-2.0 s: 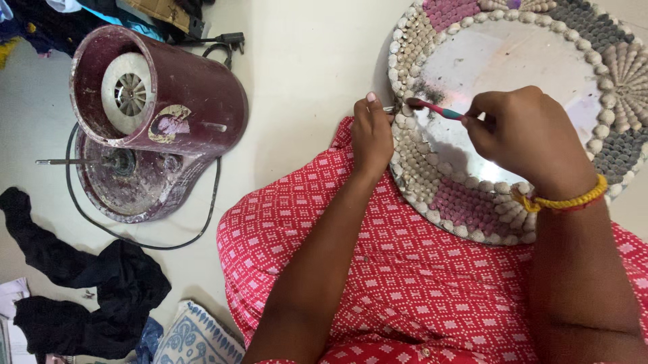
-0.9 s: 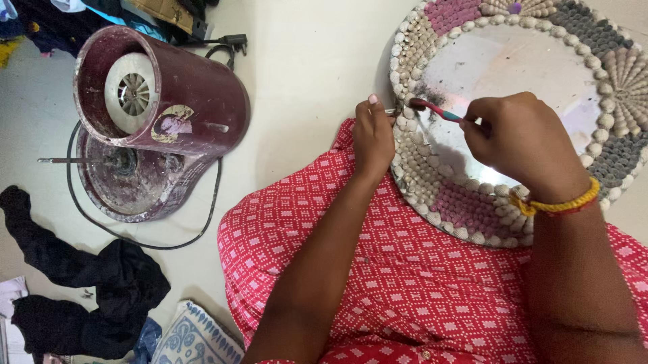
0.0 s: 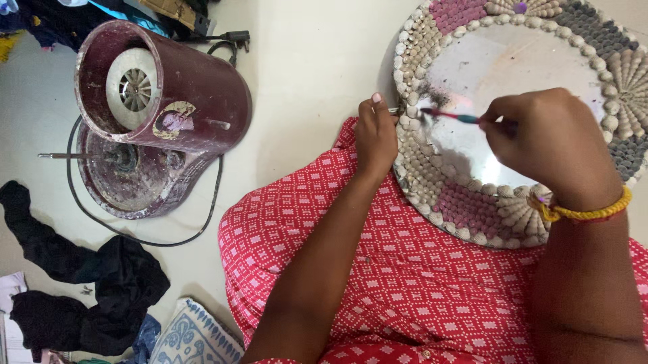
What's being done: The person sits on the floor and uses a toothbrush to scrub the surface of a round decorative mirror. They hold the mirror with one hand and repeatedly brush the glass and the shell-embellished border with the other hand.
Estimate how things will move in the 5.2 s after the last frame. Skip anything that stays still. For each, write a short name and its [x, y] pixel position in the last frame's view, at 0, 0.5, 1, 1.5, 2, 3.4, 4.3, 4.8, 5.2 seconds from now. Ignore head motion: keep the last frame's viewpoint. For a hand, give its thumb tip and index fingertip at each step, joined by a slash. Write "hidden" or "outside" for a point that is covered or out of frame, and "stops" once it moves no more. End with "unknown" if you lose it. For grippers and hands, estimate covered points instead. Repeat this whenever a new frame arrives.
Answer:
pink and teal toothbrush: [465, 118] [458, 108] [458, 120] [461, 126] [461, 116] [449, 114] [442, 120] [449, 121] [453, 110]
right hand: [488, 126]/[491, 123] [480, 117]/[482, 110] [477, 131]/[483, 132] [486, 134]/[488, 129] [489, 124]/[490, 119] [473, 123]/[473, 119] [465, 128]/[466, 129] [472, 129]/[474, 128] [472, 117]/[477, 117]

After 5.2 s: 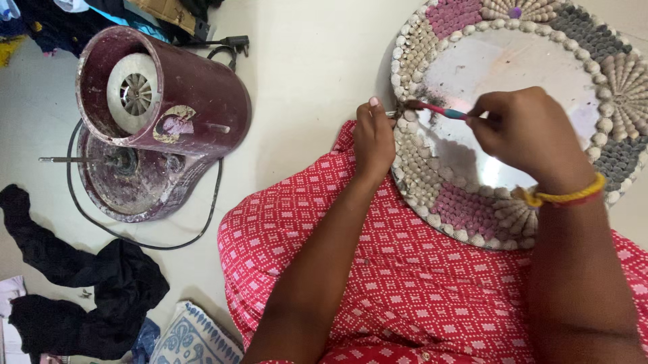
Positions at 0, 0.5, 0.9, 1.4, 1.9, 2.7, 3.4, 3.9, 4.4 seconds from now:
pink and teal toothbrush: [451, 113] [460, 112] [469, 100] [459, 102] [446, 108] [446, 108] [452, 108] [444, 109] [453, 107]
right hand: [469, 121]/[474, 121] [482, 118]/[486, 120] [491, 105]/[493, 103] [484, 110]/[489, 107] [468, 115]/[472, 114] [469, 116]/[475, 115] [474, 116]/[477, 115] [468, 118]/[473, 117] [473, 113]/[478, 113]

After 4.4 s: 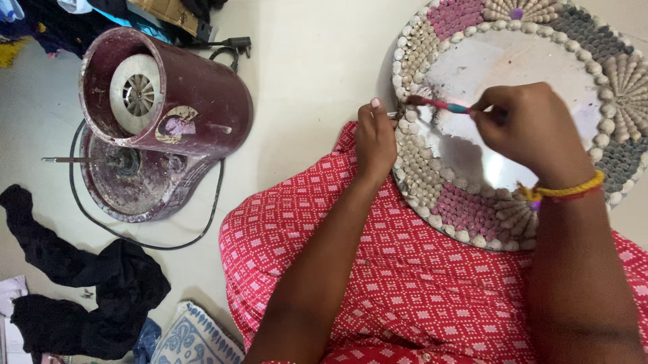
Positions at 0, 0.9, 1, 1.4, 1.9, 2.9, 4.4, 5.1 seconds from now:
pink and teal toothbrush: [454, 107] [470, 107] [461, 104] [464, 105] [455, 102] [470, 105] stops
right hand: [474, 113]/[479, 113] [495, 113]/[499, 110] [483, 110]/[485, 111] [489, 114]/[494, 111] [476, 112]/[478, 111] [493, 112]/[496, 109] [494, 108]/[498, 103] [493, 106]/[497, 103]

